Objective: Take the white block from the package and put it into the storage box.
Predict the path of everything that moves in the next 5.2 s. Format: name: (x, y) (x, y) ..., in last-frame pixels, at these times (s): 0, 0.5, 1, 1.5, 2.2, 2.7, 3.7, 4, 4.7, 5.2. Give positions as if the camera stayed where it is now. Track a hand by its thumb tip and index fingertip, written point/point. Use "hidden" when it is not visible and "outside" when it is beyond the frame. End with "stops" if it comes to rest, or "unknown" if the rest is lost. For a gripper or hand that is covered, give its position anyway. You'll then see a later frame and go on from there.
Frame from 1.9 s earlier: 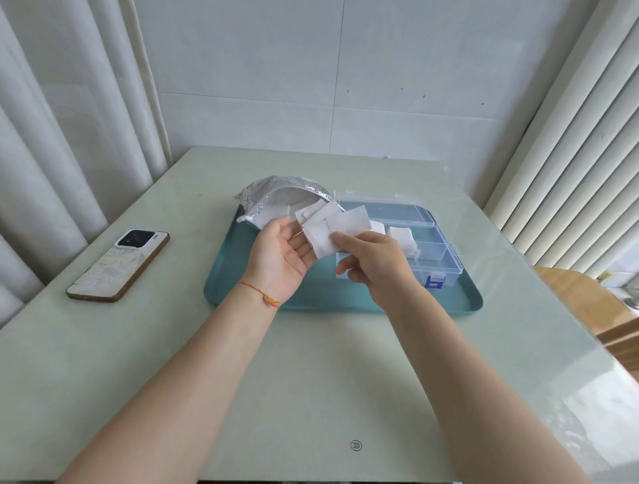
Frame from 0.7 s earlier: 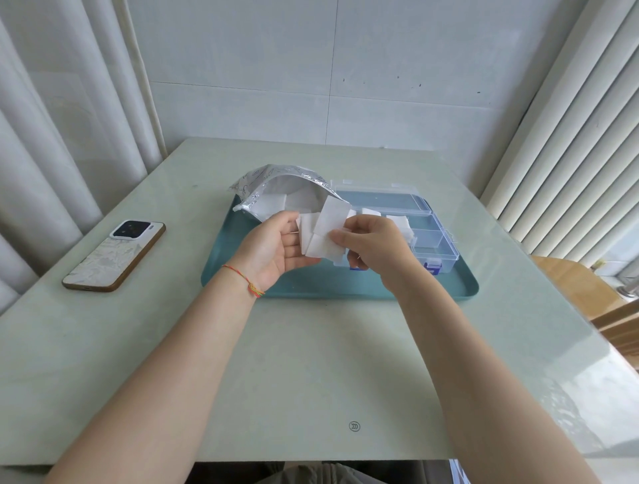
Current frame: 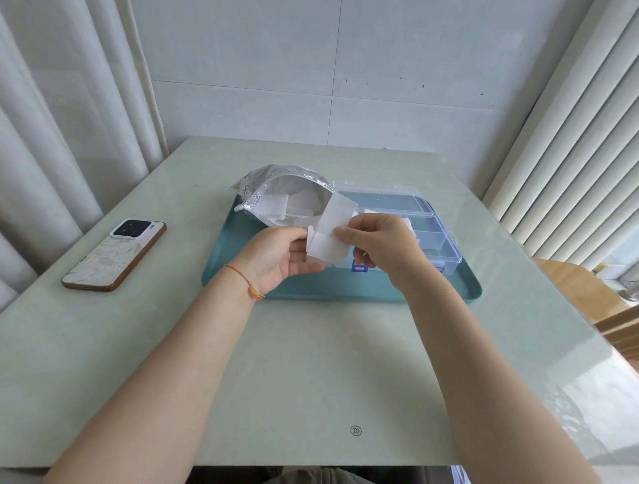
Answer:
stack of white square pads: (330, 232) (329, 223) (314, 230) (326, 246) (325, 246) (320, 242) (323, 219) (321, 225) (317, 244) (313, 251)
left hand: (311, 234)/(329, 235) (297, 218)/(313, 215) (301, 231)/(311, 229) (316, 239)/(326, 243) (313, 240)/(327, 239) (312, 231)/(332, 231) (302, 217)/(319, 218) (314, 212)/(327, 215) (321, 239)/(347, 229) (324, 243)/(357, 232)
right hand: (340, 231)/(342, 237) (341, 234)/(335, 225) (356, 228)/(346, 230) (350, 234)/(353, 242) (336, 238)/(331, 233) (327, 231)/(331, 230) (336, 214)/(341, 221) (331, 221)/(341, 227) (330, 226)/(335, 232) (313, 248)/(320, 249)

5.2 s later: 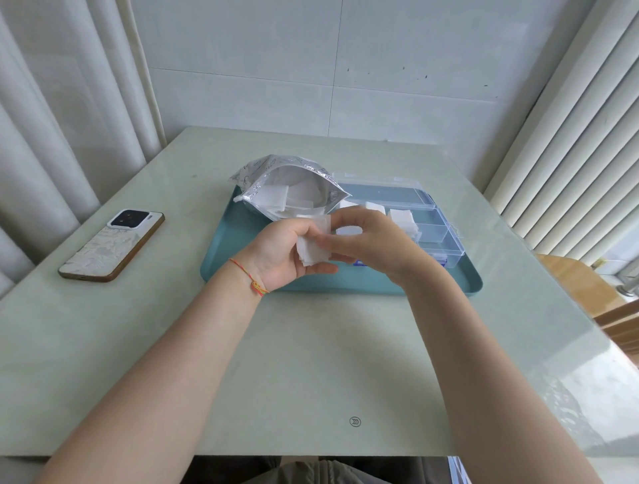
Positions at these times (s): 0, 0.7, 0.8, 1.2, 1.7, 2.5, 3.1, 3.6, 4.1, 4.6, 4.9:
stack of white square pads: (313, 242) (310, 248) (311, 250) (307, 251) (312, 237) (313, 250) (350, 201) (432, 168) (403, 210) (401, 220) (400, 219)
left hand: (324, 235)/(358, 223) (333, 241)/(338, 231) (335, 238)/(338, 228) (335, 237)/(337, 226) (341, 244)/(342, 233) (338, 235)/(347, 227) (368, 227)/(373, 218) (424, 168)/(421, 178) (384, 189)/(385, 201) (399, 210)/(397, 209) (400, 218)/(390, 215)
right hand: (314, 239)/(321, 241) (297, 273)/(299, 219) (297, 272)/(295, 216) (299, 269)/(297, 212) (307, 263)/(306, 208) (298, 271)/(299, 217) (350, 202)/(348, 199) (433, 171)/(448, 163) (415, 206)/(411, 206) (409, 217)/(404, 217) (409, 222)/(408, 215)

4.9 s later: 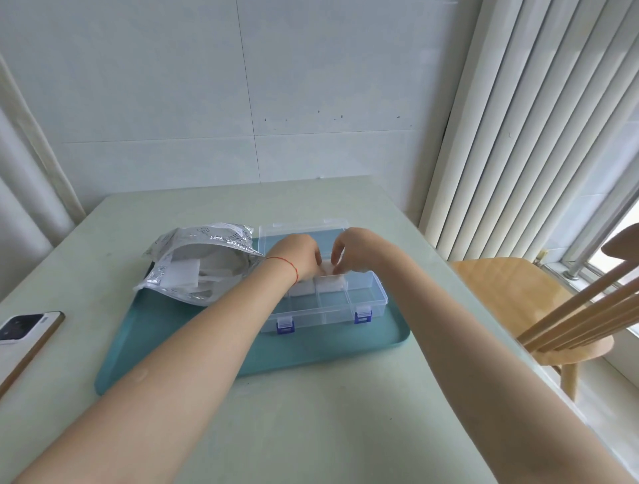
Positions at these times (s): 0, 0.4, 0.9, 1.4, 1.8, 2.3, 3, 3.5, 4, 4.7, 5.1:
stack of white square pads: hidden hidden hidden (179, 284) (186, 308) (178, 309) (194, 285) (188, 290) (173, 301) (179, 306) (193, 297)
left hand: (326, 268)/(318, 265) (301, 254)/(311, 255) (147, 290)/(161, 278) (168, 289)/(176, 281) (177, 304)/(175, 311) (170, 304)/(175, 303) (185, 301)/(201, 277) (173, 286)/(190, 280) (168, 306)/(171, 300) (177, 308)/(180, 295) (177, 302)/(195, 284)
right hand: (336, 271)/(335, 262) (327, 247)/(322, 250) (203, 279)/(194, 276) (204, 282)/(194, 273) (218, 281)/(208, 285) (228, 274)/(221, 271) (207, 286)/(209, 287) (200, 288)/(207, 292) (234, 285)/(235, 280) (210, 285)/(209, 279) (205, 293)/(210, 288)

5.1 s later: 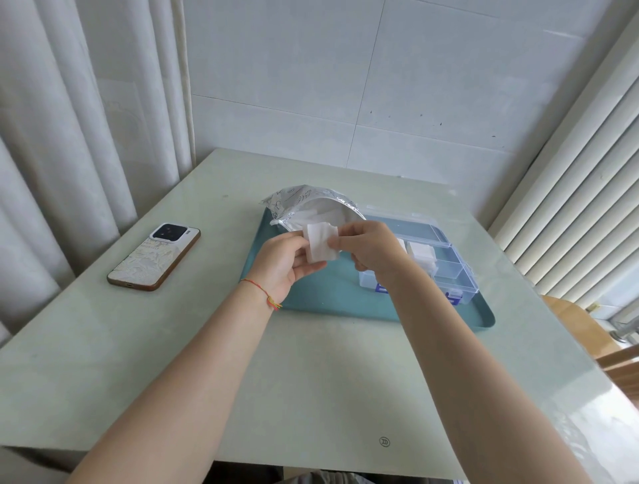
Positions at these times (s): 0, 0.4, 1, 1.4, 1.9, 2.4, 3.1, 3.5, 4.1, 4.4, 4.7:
stack of white square pads: (321, 242) (318, 245) (321, 246) (319, 245) (290, 245) (292, 244) (322, 242) (318, 242) (321, 247) (318, 254) (317, 259)
left hand: (309, 243)/(325, 233) (307, 243)/(315, 238) (315, 242)/(328, 237) (314, 234)/(328, 234) (283, 244)/(288, 243) (288, 242)/(294, 239) (311, 244)/(315, 239) (309, 242)/(317, 237) (312, 235)/(316, 238) (312, 242)/(315, 246) (310, 244)/(318, 249)
right hand: (332, 242)/(332, 240) (334, 241)/(335, 239) (325, 236)/(328, 238) (324, 237)/(327, 240) (323, 229)/(311, 231) (321, 226)/(313, 222) (339, 236)/(342, 240) (334, 242)/(335, 240) (336, 234)/(336, 233) (334, 236)/(331, 235) (323, 243)/(322, 241)

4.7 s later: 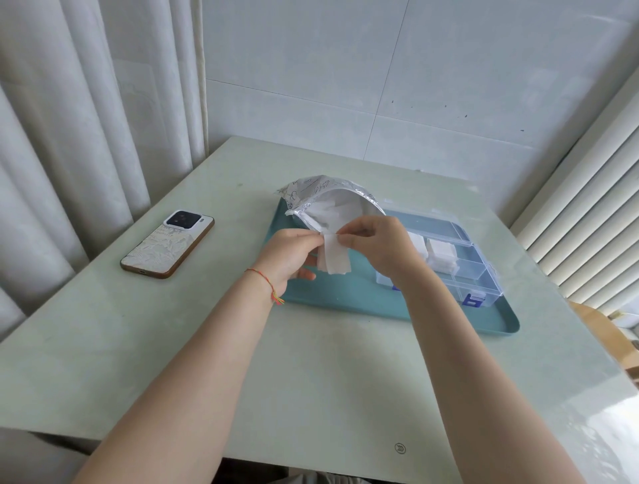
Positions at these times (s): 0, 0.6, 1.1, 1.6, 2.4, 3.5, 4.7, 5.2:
stack of white square pads: (334, 253) (344, 246) (442, 230) (477, 236) (466, 265) stops
left hand: (327, 237)/(334, 242) (345, 237)/(349, 234) (439, 227)/(464, 227) (459, 232)/(468, 234) (450, 250)/(440, 260) (342, 199)/(342, 205) (305, 220)/(309, 205) (361, 218)/(364, 233)
right hand: (340, 236)/(339, 235) (336, 274)/(344, 217) (447, 223)/(446, 217) (485, 224)/(482, 225) (480, 246)/(473, 255) (369, 231)/(370, 242) (357, 237)/(350, 237) (376, 238)/(372, 235)

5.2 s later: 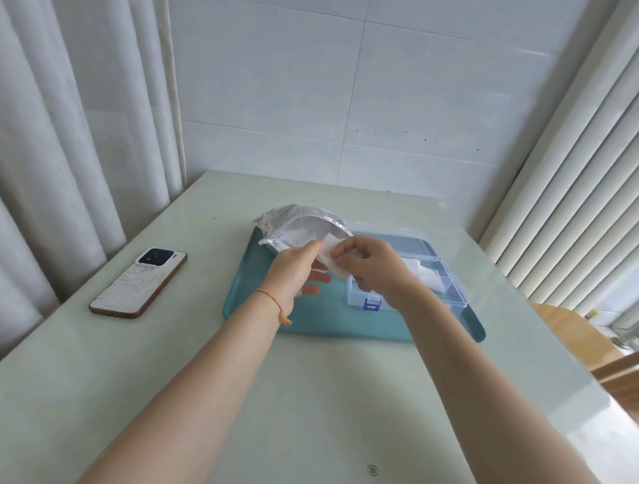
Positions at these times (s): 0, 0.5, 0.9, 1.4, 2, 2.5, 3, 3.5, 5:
stack of white square pads: (332, 254) (330, 275) (324, 300) (324, 299) (297, 272) (274, 255) (290, 272) (298, 272) (329, 266)
left hand: (325, 243)/(330, 257) (331, 256)/(342, 261) (343, 286)/(350, 284) (348, 285)/(352, 278) (321, 270)/(317, 257) (302, 259)/(298, 253) (287, 266)/(299, 262) (295, 265)/(297, 274) (326, 273)/(331, 262)
right hand: (341, 261)/(337, 259) (348, 273)/(347, 278) (311, 325)/(319, 260) (314, 309)/(321, 252) (335, 262)/(327, 244) (320, 255)/(314, 232) (324, 249)/(315, 234) (332, 236)/(334, 242) (349, 259)/(351, 269)

